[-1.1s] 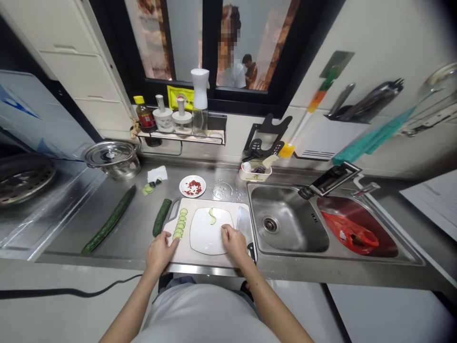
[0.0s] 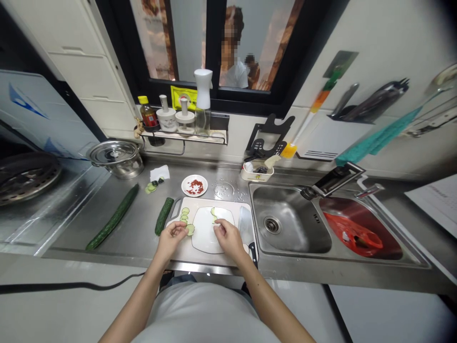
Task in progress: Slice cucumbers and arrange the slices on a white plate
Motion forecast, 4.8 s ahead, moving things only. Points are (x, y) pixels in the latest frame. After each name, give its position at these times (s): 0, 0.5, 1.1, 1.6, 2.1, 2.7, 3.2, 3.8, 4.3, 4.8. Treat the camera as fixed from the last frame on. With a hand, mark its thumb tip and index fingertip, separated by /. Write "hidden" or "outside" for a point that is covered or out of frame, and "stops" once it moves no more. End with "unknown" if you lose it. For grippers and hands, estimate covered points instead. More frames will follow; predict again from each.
thin cucumber slice: (190, 230) (202, 229) (205, 229) (204, 223) (209, 221) (212, 215) stops
left hand: (188, 229)/(186, 226) (202, 227)/(198, 224) (204, 225)/(204, 217) (207, 226)/(204, 213) (211, 223)/(208, 214) (210, 217)/(210, 214) (210, 216)/(211, 214) (211, 221)/(215, 217) stops
right hand: (217, 227)/(214, 223) (206, 225)/(205, 227) (210, 227)/(208, 230) (210, 227)/(210, 231) (214, 224)/(213, 226) (218, 213)/(216, 214) (218, 212)/(217, 214) (218, 213)/(217, 212) (223, 214)/(224, 213) (221, 214)/(223, 212)

